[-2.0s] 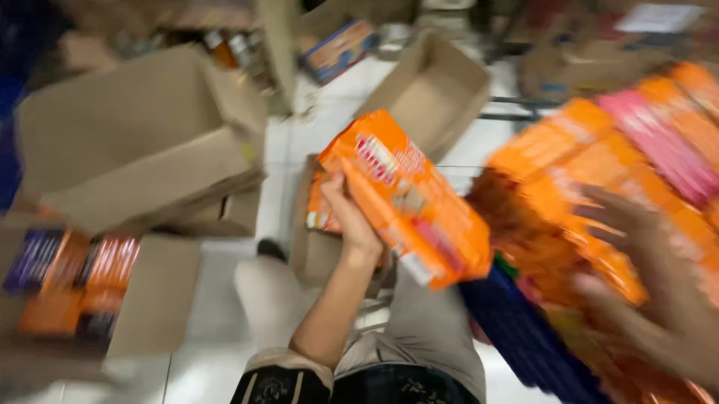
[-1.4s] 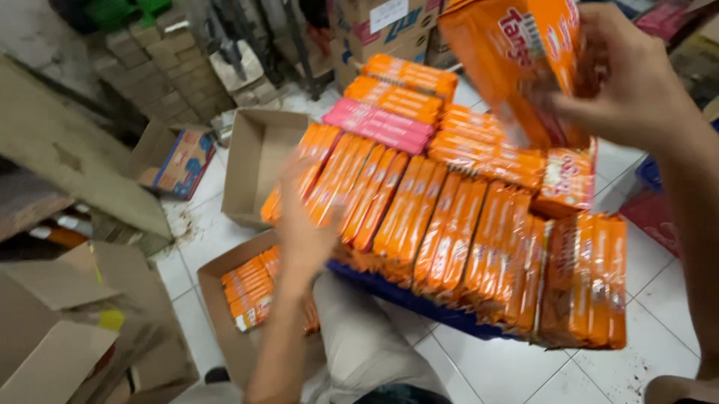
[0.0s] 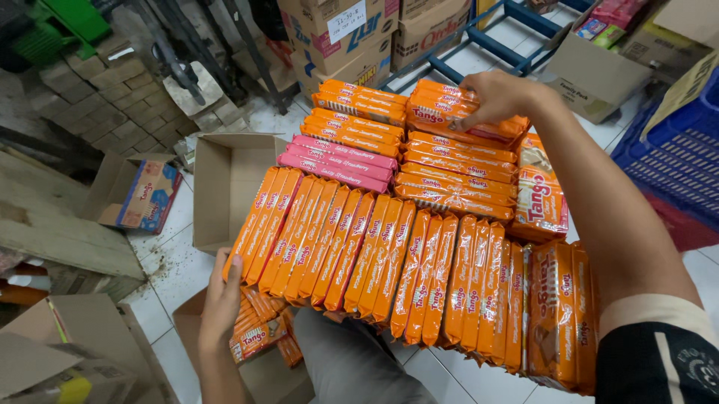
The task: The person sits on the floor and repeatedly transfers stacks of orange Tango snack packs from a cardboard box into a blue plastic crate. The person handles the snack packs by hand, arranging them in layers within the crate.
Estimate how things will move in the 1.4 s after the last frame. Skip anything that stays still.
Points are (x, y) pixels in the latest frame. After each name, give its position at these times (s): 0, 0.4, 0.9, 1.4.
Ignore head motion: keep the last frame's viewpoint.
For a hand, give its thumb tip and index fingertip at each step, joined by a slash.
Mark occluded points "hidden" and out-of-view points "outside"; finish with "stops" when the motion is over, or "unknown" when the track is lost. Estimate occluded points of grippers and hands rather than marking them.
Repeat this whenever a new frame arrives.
orange Tango wafer stack: (463, 113) (466, 124) (467, 128) (466, 132)
right hand: (459, 135)/(464, 96) (458, 137)/(462, 112) (465, 142)/(466, 115) (468, 136)/(461, 123)

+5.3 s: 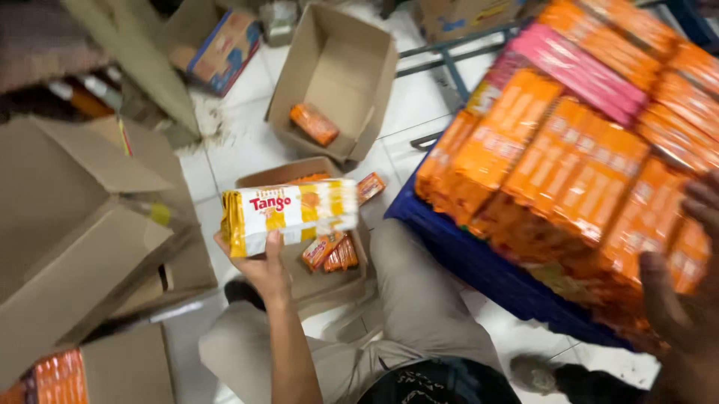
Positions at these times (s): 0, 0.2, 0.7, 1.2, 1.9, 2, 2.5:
yellow and white Tango wafer stack: (290, 214) (438, 230) outside outside outside outside outside
left hand: (276, 242)/(239, 236) (390, 260)/(365, 213) (662, 221)/(644, 140) (499, 148)/(479, 135) (495, 170)/(481, 142) (484, 171)/(469, 142) (507, 189)/(487, 153)
right hand: (664, 268)/(696, 221) (663, 364)/(691, 263) outside outside (704, 327)/outside (716, 337)/outside outside

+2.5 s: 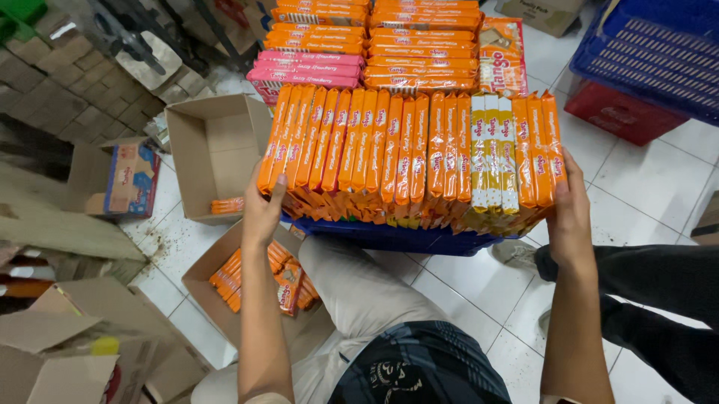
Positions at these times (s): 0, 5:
left hand: (283, 180)/(277, 158) (261, 288)/(253, 305)
right hand: (565, 189)/(562, 154) (334, 193)/(317, 155)

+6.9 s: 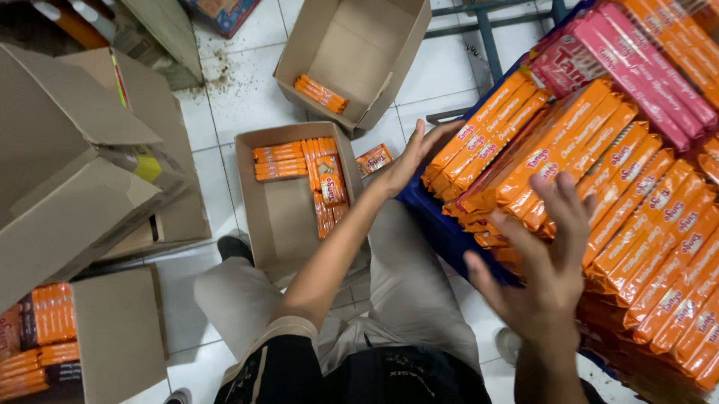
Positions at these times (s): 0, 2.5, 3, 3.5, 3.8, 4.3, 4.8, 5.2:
orange Tango wafer stack: (485, 135) hidden (503, 132) (503, 132) (503, 132) (503, 132) (503, 132) hidden
orange Tango wafer stack: (374, 159) (383, 163) (409, 123) (485, 32) (511, 70) (501, 92) (524, 94) (516, 108)
left hand: (422, 127)/(468, 130) (374, 161)/(369, 157) (416, 146)/(395, 128) (468, 108)/outside (515, 90)/(493, 70) (539, 124)/(474, 92) (519, 118)/(517, 81) (520, 134)/(510, 105)

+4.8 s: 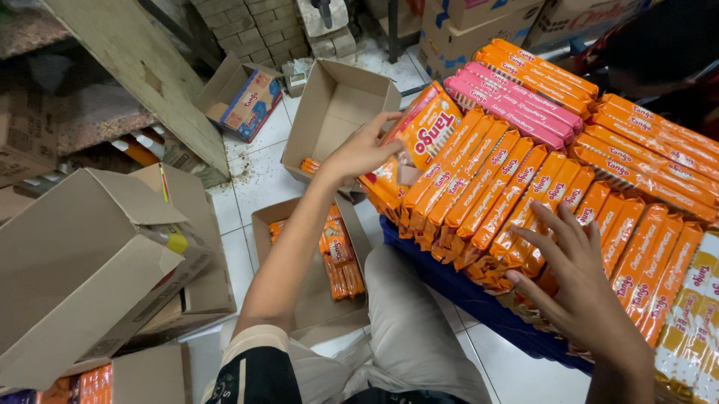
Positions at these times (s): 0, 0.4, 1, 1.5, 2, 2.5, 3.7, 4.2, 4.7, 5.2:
orange Tango wafer stack: (420, 132) (419, 143) (422, 148) (427, 152) (426, 149) (423, 150) (433, 152) (431, 152) (429, 147) (421, 147)
left hand: (404, 147)/(406, 124) (406, 158)/(407, 141) (391, 148)/(412, 158) (395, 164)/(424, 165) (398, 158)/(419, 155) (386, 140)/(418, 139) (409, 151)/(440, 146) (401, 152)/(430, 155) (405, 137)/(431, 135) (364, 154)/(386, 148)
right hand: (515, 284)/(512, 239) (514, 287)/(511, 239) (516, 283)/(519, 236) (516, 285)/(518, 239) (530, 286)/(533, 242) stops

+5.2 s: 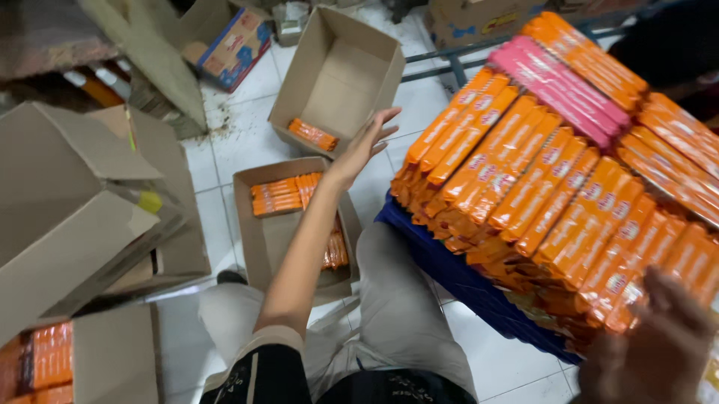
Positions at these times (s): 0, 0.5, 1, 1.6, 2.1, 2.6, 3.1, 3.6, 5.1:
orange Tango wafer stack: (312, 135) (312, 135) (312, 135) (308, 131) (322, 121) (310, 145) (350, 252) (483, 267) (518, 102)
left hand: (380, 122)/(402, 117) (291, 234)/(286, 235) (290, 239)/(280, 234) (297, 265)/(276, 254) (282, 239)/(275, 245) (259, 210)/(265, 213) (309, 267)/(322, 249) (479, 288)/(441, 214) (391, 130)/(429, 133)
right hand: (616, 342)/(646, 313) (298, 249)/(297, 234) (303, 130)/(300, 121) (314, 144)/(309, 130) (316, 110)/(323, 108) (314, 155)/(308, 153) (371, 291)/(367, 280) (497, 400)/(560, 311) (521, 160)/(558, 64)

